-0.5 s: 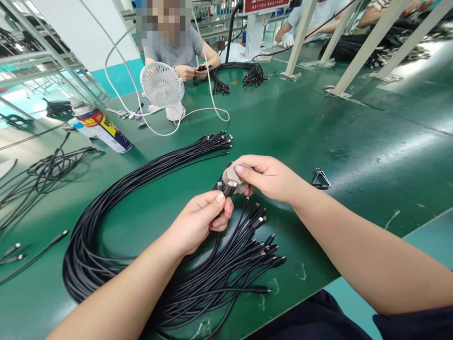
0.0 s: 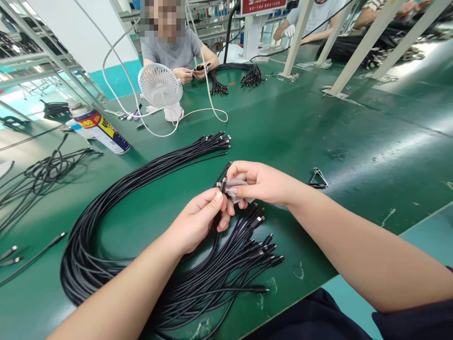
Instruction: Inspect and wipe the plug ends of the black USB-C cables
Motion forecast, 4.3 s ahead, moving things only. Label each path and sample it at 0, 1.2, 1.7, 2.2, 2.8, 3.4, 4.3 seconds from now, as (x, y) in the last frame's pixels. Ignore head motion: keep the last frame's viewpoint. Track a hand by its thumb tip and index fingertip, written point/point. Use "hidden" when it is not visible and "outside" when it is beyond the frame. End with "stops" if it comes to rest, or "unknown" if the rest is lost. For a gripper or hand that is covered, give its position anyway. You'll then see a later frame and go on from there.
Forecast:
grey wiping cloth: (236, 188) (234, 192) (238, 188) (235, 187) (239, 171) (236, 188) (248, 168)
small bunch of black USB-C cables: (222, 195) (217, 199) (219, 200) (218, 198) (215, 197) (212, 199) (214, 197)
left hand: (229, 192)/(228, 212) (241, 202)/(228, 207) (240, 204)/(227, 210) (238, 196)/(227, 206) (235, 193)/(234, 202) (237, 200)/(225, 206) (237, 198)/(220, 205)
right hand: (227, 196)/(233, 185) (224, 201)/(237, 195) (222, 194)/(235, 193) (228, 175)/(237, 188) (240, 158)/(242, 170) (225, 183)/(234, 192) (240, 162)/(244, 173)

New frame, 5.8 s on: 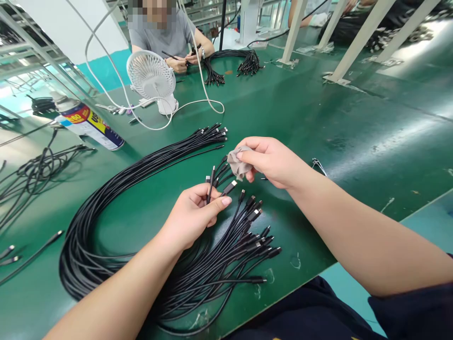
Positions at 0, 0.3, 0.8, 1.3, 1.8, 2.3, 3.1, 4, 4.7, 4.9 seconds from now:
grey wiping cloth: (239, 162) (233, 181) (237, 156) (226, 188) (233, 180) (228, 182) (232, 183) (230, 177) (222, 163) (221, 181)
left hand: (237, 197)/(220, 203) (235, 196)/(218, 202) (231, 202)/(221, 204) (230, 207)/(202, 208) (230, 192)/(220, 195) (228, 188)/(219, 196) (229, 186)/(217, 197) (234, 193)/(224, 203) (225, 188)/(222, 201) (228, 189)/(227, 202)
right hand: (234, 159)/(233, 162) (226, 176)/(227, 177) (228, 154)/(231, 163) (219, 193)/(221, 189) (223, 176)/(224, 185) (216, 182)/(229, 185) (215, 184)/(231, 182) (227, 170)/(231, 180) (225, 157)/(217, 163) (215, 179)/(208, 187)

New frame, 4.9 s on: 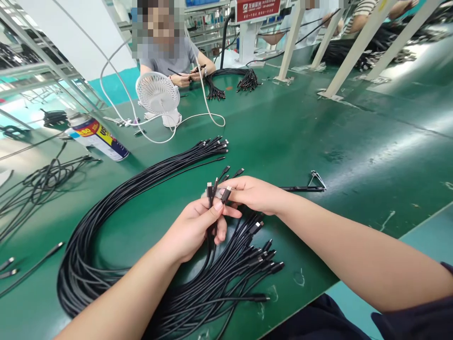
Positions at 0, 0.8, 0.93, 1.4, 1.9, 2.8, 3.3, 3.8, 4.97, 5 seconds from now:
grey wiping cloth: (223, 194) (227, 201) (228, 203) (227, 201) (226, 195) (231, 187) (221, 195) (220, 192) (226, 185) (226, 184)
small bunch of black USB-C cables: (212, 204) (205, 203) (206, 203) (205, 202) (204, 202) (200, 201) (200, 203) (204, 201) (217, 203) (217, 203)
left hand: (230, 203)/(229, 215) (232, 208)/(211, 209) (233, 210)/(213, 209) (232, 210)/(212, 210) (231, 206)/(211, 208) (231, 208)/(205, 208) (230, 214)/(205, 210) (231, 210)/(208, 208) (234, 201)/(232, 208) (234, 201)/(231, 209)
right hand: (217, 192)/(211, 200) (218, 207)/(226, 204) (216, 206)/(223, 206) (217, 199)/(220, 204) (219, 189)/(230, 196) (224, 174)/(223, 187) (218, 195)/(225, 207) (227, 187)/(228, 197) (222, 176)/(226, 196) (223, 175)/(226, 196)

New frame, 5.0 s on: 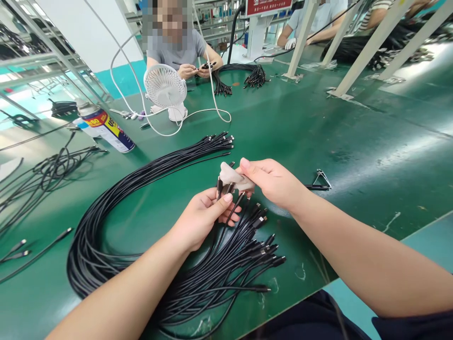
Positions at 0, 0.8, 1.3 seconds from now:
grey wiping cloth: (233, 177) (230, 174) (271, 145)
left hand: (240, 194)/(236, 202) (244, 196)/(236, 203) (242, 219)/(243, 214)
right hand: (230, 167)/(232, 189) (228, 173)/(237, 179) (271, 154)/(270, 142)

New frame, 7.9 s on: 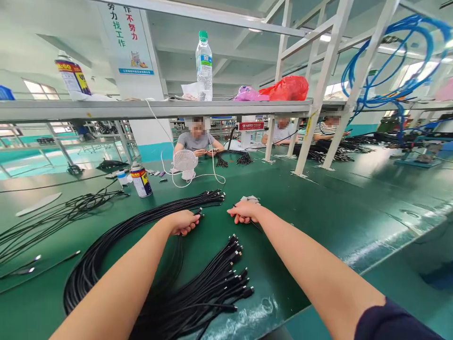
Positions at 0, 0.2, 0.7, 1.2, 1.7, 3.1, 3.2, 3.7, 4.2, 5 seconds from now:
small bunch of black USB-C cables: (196, 218) (205, 213) (212, 219) (211, 216) (210, 215) (208, 212) (208, 212) (208, 213) (210, 213) (212, 216)
thin black pen-like tool: hidden hidden (228, 208) (225, 210) (226, 213) (230, 217) (231, 217) (233, 216) (225, 214) hidden
left hand: (204, 216)/(202, 219) (212, 212)/(213, 219) (220, 216)/(222, 229) (218, 215)/(220, 223) (219, 217)/(220, 218) (217, 215)/(219, 216) (216, 214)/(218, 214) (216, 214)/(218, 214) (218, 215)/(219, 216) (222, 218)/(221, 222)

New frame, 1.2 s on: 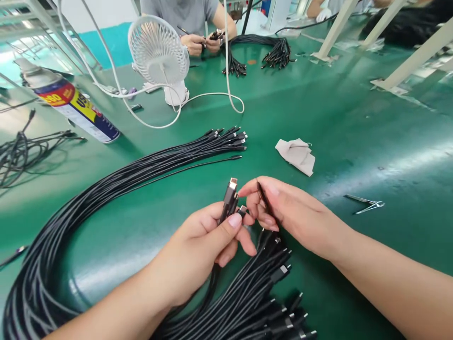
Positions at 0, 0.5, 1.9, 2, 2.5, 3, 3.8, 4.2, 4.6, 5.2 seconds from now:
thin black pen-like tool: (265, 200) (264, 203) (273, 212) (277, 212) (277, 205) (262, 205) hidden hidden hidden hidden
left hand: (249, 212)/(252, 226) (251, 218)/(252, 219) (246, 216)/(248, 213) (246, 216)/(246, 211) (243, 211)/(246, 209) (250, 221)/(251, 216) (262, 227)/(256, 229) (261, 227)/(252, 229) (258, 225)/(249, 226) (256, 224)/(252, 225)
right hand: (252, 188)/(242, 205) (264, 206)/(251, 211) (260, 210)/(251, 213) (260, 208)/(257, 215) (264, 203)/(265, 211) (271, 208)/(256, 209) (269, 220)/(256, 224) (271, 219)/(253, 216) (275, 216)/(249, 209) (277, 215)/(252, 211)

